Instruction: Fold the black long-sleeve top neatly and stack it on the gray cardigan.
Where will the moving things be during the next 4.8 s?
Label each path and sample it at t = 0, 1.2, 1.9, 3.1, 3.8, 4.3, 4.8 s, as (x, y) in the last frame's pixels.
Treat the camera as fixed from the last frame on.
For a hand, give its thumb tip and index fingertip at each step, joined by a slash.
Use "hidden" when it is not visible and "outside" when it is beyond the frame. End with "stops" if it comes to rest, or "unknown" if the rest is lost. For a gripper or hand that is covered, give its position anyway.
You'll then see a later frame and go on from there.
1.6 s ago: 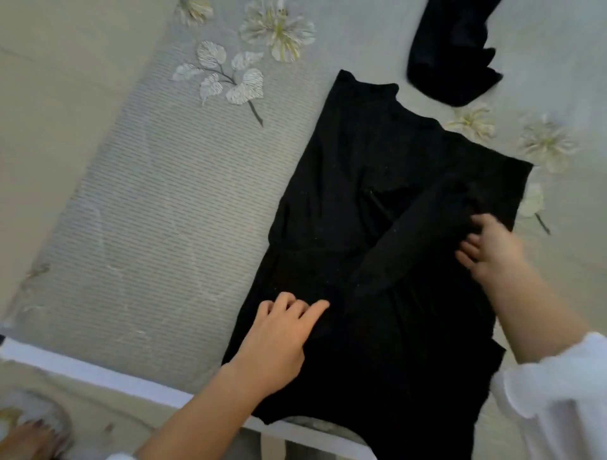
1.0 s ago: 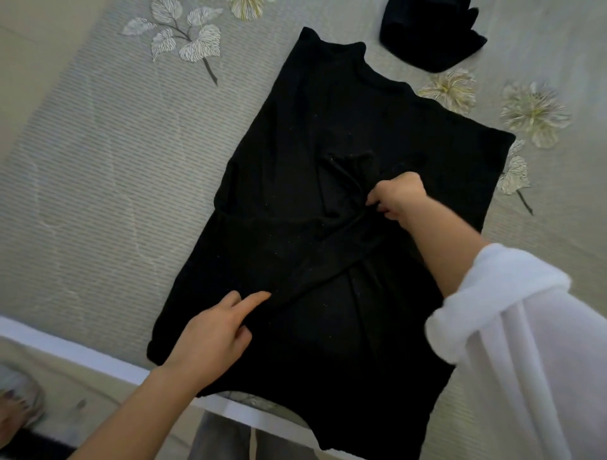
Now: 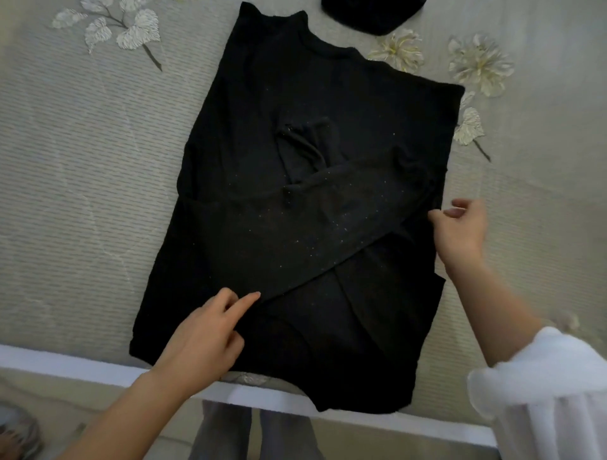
black crew-neck long-sleeve top: (305, 218) (302, 254) (309, 246) (308, 215) (301, 217) (227, 207) (212, 203)
left hand: (241, 329)/(256, 287) (179, 365)/(205, 359) (180, 146)/(197, 138) (378, 276)/(369, 235) (387, 298)/(397, 258) (224, 269)/(223, 246) (155, 268)/(175, 265)
right hand: (432, 210)/(452, 202) (395, 396)/(373, 363) (453, 220)/(458, 202) (446, 224)/(460, 212) (413, 205)/(409, 204) (240, 124)/(256, 120) (228, 210)/(247, 167)

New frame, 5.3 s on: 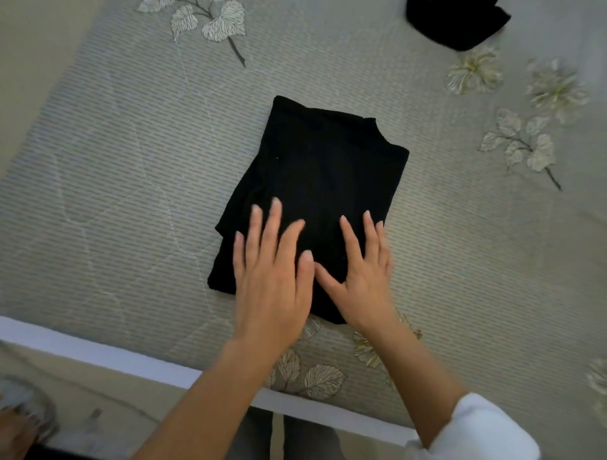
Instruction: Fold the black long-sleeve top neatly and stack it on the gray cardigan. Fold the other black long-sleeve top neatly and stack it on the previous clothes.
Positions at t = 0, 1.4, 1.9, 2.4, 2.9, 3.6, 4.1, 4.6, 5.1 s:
black crew-neck long-sleeve top: (308, 204) (382, 282) (460, 397) outside outside outside outside outside hidden
left hand: (301, 250)/(297, 220) (326, 254)/(315, 209) (356, 311)/(358, 285) outside outside outside outside outside (445, 211)/(429, 185)
right hand: (313, 263)/(343, 216) (425, 306)/(467, 279) (514, 408)/(510, 378) outside outside outside outside outside (532, 229)/(538, 207)

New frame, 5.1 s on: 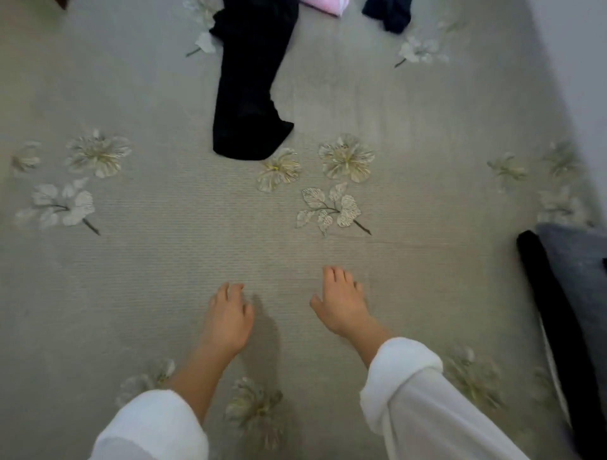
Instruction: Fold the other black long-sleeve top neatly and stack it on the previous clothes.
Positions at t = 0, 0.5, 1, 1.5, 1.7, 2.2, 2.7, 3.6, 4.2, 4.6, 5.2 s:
black long-sleeve top with orange trim: (251, 62) (251, 62) (250, 67) (253, 140) (260, 184) (283, 297) (289, 295) (344, 227) (375, 332) (342, 342) (312, 171)
left hand: (246, 303)/(238, 283) (204, 206)/(191, 187) (206, 209)/(195, 191) (214, 228)/(198, 199) (251, 266)/(257, 229) (296, 391)/(291, 394) (245, 297)/(242, 306) unknown
right hand: (312, 294)/(324, 271) (259, 187)/(264, 161) (251, 144)/(249, 120) (276, 248)/(274, 258) (302, 307)/(300, 307) (350, 366)/(359, 368) (314, 256)/(316, 257) unknown

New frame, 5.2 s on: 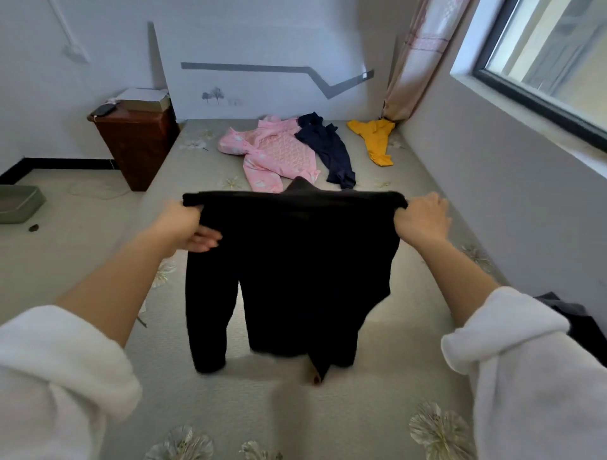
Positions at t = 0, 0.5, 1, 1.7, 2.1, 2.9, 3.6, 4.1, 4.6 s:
black long-sleeve top with orange trim: (294, 266) (285, 259) (285, 363) (282, 360) (281, 364) (282, 370) (289, 368) (297, 371) (300, 371)
left hand: (204, 202)/(212, 215) (188, 282)/(194, 250) outside/(201, 446) (251, 438)/(255, 436) (270, 450)/(256, 453) outside (316, 444)/(296, 400) (383, 445)/(372, 423) (372, 456)/(374, 430)
right hand: (405, 207)/(409, 216) (404, 271)/(402, 252) (363, 459)/(354, 444) (332, 441)/(325, 436) (326, 452)/(341, 434) outside (391, 400)/(395, 405) (376, 371)/(389, 359) (453, 387)/(457, 389)

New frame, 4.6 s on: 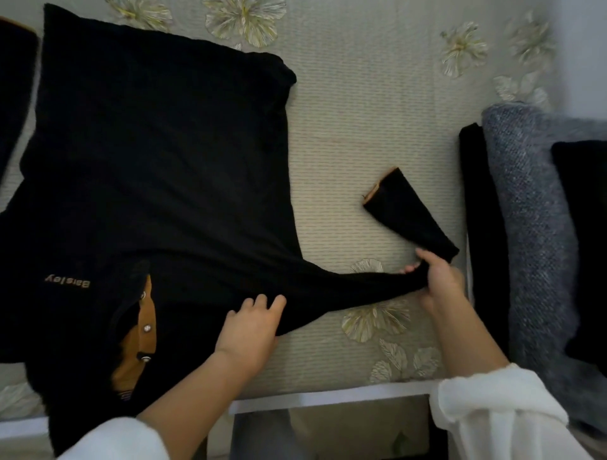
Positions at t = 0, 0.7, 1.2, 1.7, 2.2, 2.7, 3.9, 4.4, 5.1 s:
black long-sleeve top with orange trim: (161, 209) (143, 215) (157, 213) (160, 213) (165, 214) (158, 208) (179, 167) (162, 185) (59, 197)
left hand: (268, 322)/(280, 292) (291, 343)/(281, 303) (269, 344)/(264, 356) (191, 262)/(206, 262) (62, 96)/(59, 94) (102, 123)/(67, 86) (99, 28)/outside outside outside
right hand: (414, 249)/(419, 252) (444, 117)/(460, 118) (265, 272)/(267, 251) (247, 240)/(254, 223) (217, 230)/(233, 204) (209, 211)/(217, 185) (255, 63)/(282, 36) (101, 152)/(108, 110) (52, 229)/(55, 191)

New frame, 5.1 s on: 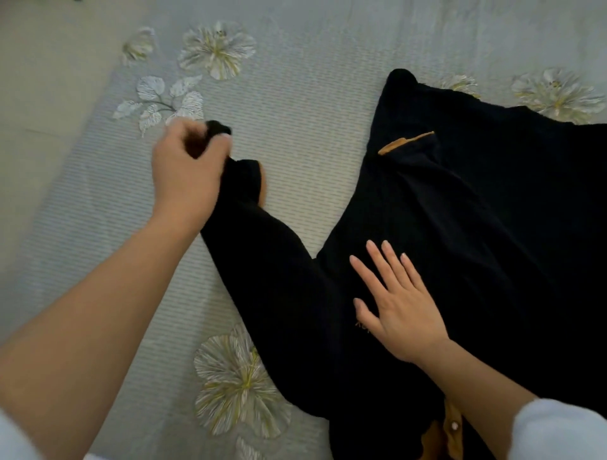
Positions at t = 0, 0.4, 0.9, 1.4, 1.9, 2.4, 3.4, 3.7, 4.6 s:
black long-sleeve top with orange trim: (455, 289) (450, 287) (457, 289) (462, 290) (462, 282) (461, 279) (470, 309) (471, 302) (502, 387)
left hand: (228, 133)/(220, 138) (235, 181)/(228, 207) (231, 157)/(227, 169) (392, 322)/(398, 272) (386, 320)/(388, 272) (382, 319)/(386, 271) outside/(380, 403) (337, 433)/(385, 387) (410, 449)/outside
right hand: (356, 297)/(356, 256) (356, 297)/(357, 255) (354, 295)/(353, 252) (496, 267)/(513, 246) (404, 175)/(400, 190) (564, 187)/(568, 180) outside/(561, 446) outside/(501, 426) outside

